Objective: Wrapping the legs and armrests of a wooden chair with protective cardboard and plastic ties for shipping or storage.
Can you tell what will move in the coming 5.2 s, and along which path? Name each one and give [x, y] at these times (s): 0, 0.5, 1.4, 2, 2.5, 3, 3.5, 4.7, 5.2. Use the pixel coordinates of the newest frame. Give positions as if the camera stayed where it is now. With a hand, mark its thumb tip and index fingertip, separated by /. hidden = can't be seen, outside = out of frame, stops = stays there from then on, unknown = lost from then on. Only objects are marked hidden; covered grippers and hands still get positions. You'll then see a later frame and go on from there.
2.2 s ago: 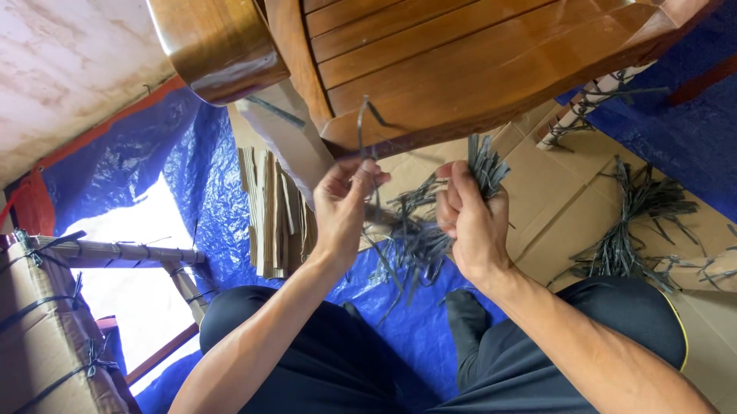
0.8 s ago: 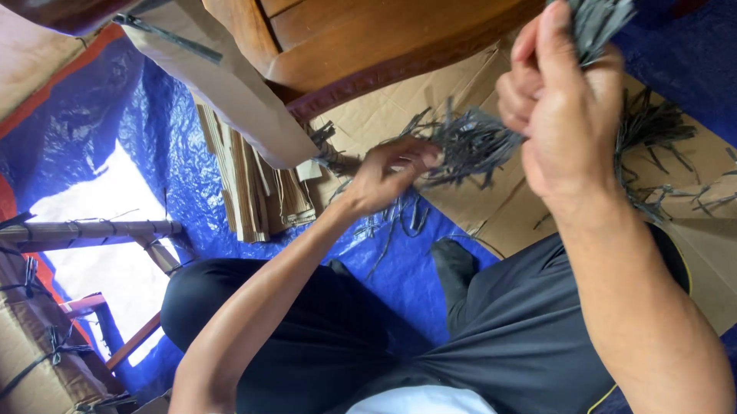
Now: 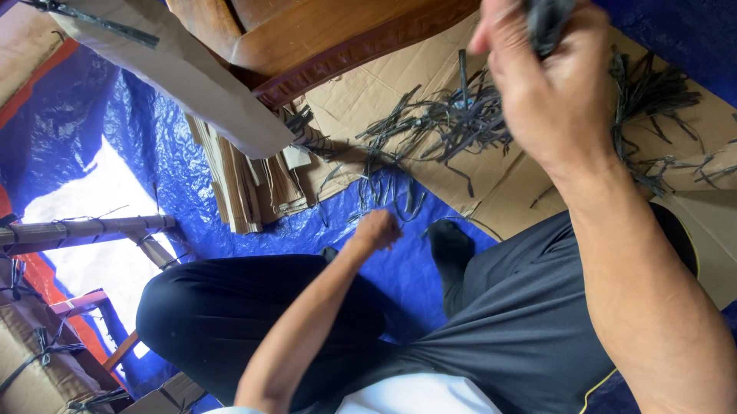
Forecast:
bundle of dark grey plastic ties: [524, 69] [431, 78] [444, 70] [483, 63] [464, 71] [464, 71] [510, 58] [476, 48] [495, 77]
left hand: [397, 230]/[392, 230] [408, 126]/[405, 117] [382, 68]/[390, 49] [423, 225]/[417, 215] [409, 185]/[410, 184] [427, 76]/[432, 60] [421, 232]/[422, 217] [411, 117]/[403, 83] [352, 187]/[354, 176]
right hand: [508, 6]/[484, 59] [413, 68]/[405, 81] [413, 62]/[419, 89] [462, 46]/[470, 87] [461, 64]/[452, 73] [444, 50]/[442, 85] [467, 50]/[495, 99] [455, 21]/[443, 62] outside/[490, 42]

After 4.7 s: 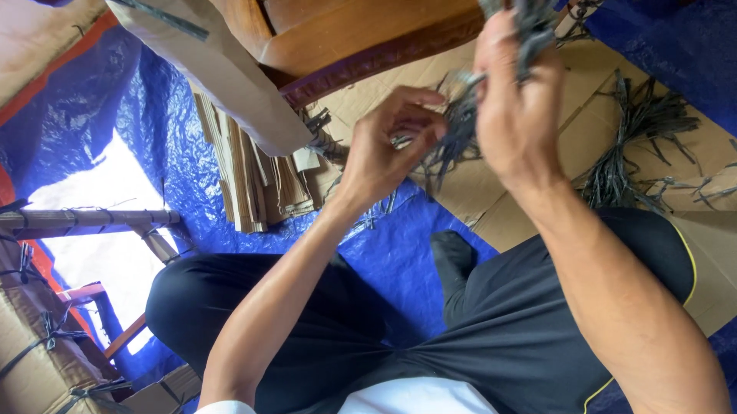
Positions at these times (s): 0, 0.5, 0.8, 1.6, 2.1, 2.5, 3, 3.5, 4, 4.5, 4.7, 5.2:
bundle of dark grey plastic ties: [507, 69] [524, 97] [531, 82] [451, 151] [510, 96] [572, 83] [576, 88] [460, 114] [442, 121] [635, 79] [657, 90] [676, 96]
left hand: [433, 130]/[428, 97] [358, 195]/[361, 185] [365, 155]/[364, 148] [367, 161]/[386, 164] [385, 186]/[394, 189] [367, 190]/[365, 180] [374, 171]/[373, 168] [397, 181]/[416, 156] [405, 185]/[423, 158] [415, 144]/[416, 118] [441, 156]/[430, 106] [387, 170]/[380, 162]
right hand: [491, 42]/[473, 79] [549, 7]/[522, 65] [505, 29]/[522, 87] [434, 104]/[420, 108] [494, 48]/[472, 73] [547, 28]/[536, 114] [539, 57]/[552, 127] [433, 100]/[440, 120] [411, 120]/[431, 137] [623, 42]/[589, 96] [678, 32]/[652, 75] [700, 46]/[674, 86]

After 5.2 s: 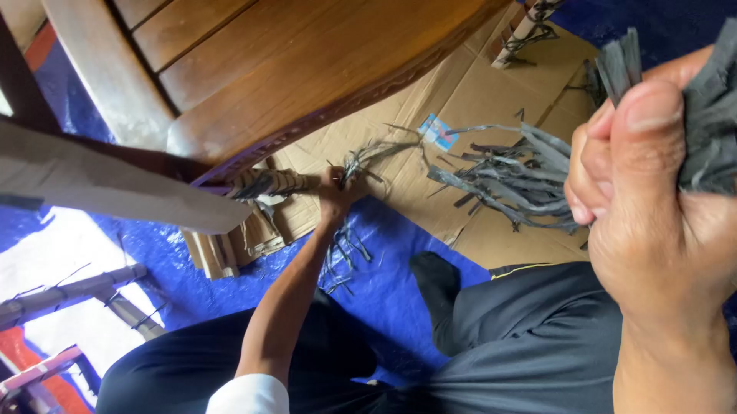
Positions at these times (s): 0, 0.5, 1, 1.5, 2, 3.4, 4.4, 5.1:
bundle of dark grey plastic ties: [622, 161] [588, 198] [647, 206] [728, 207] [723, 218] [390, 137] [498, 118] [378, 147]
short grey plastic tie scraps: hidden hidden hidden [364, 187] [498, 178] [526, 204] stops
long grey plastic tie: hidden hidden hidden hidden [412, 200] hidden [348, 146] [343, 187]
left hand: [353, 175]/[344, 168] [333, 198]/[322, 188] [358, 183]/[346, 185] [358, 190]/[350, 206] [509, 189]/[515, 200] [366, 194]/[376, 171] [355, 145]/[349, 130] [344, 186]/[347, 168]
right hand: [643, 108]/[620, 139] [546, 151]/[529, 184] [607, 162]/[583, 196] outside/[731, 147] outside/[726, 150] [337, 138]/[360, 151] [460, 95]/[473, 152] [336, 162]/[366, 163]

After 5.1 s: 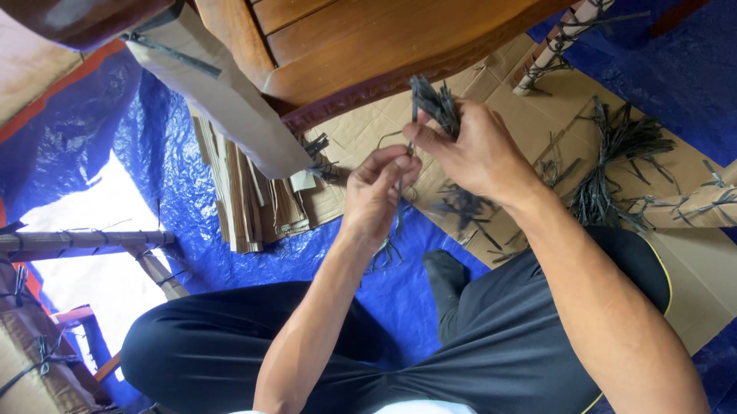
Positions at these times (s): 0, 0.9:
bundle of dark grey plastic ties: [443, 127] [542, 111]
left hand: [403, 163]/[406, 152] [377, 216]/[381, 196]
right hand: [409, 132]/[429, 141] [524, 74]/[509, 142]

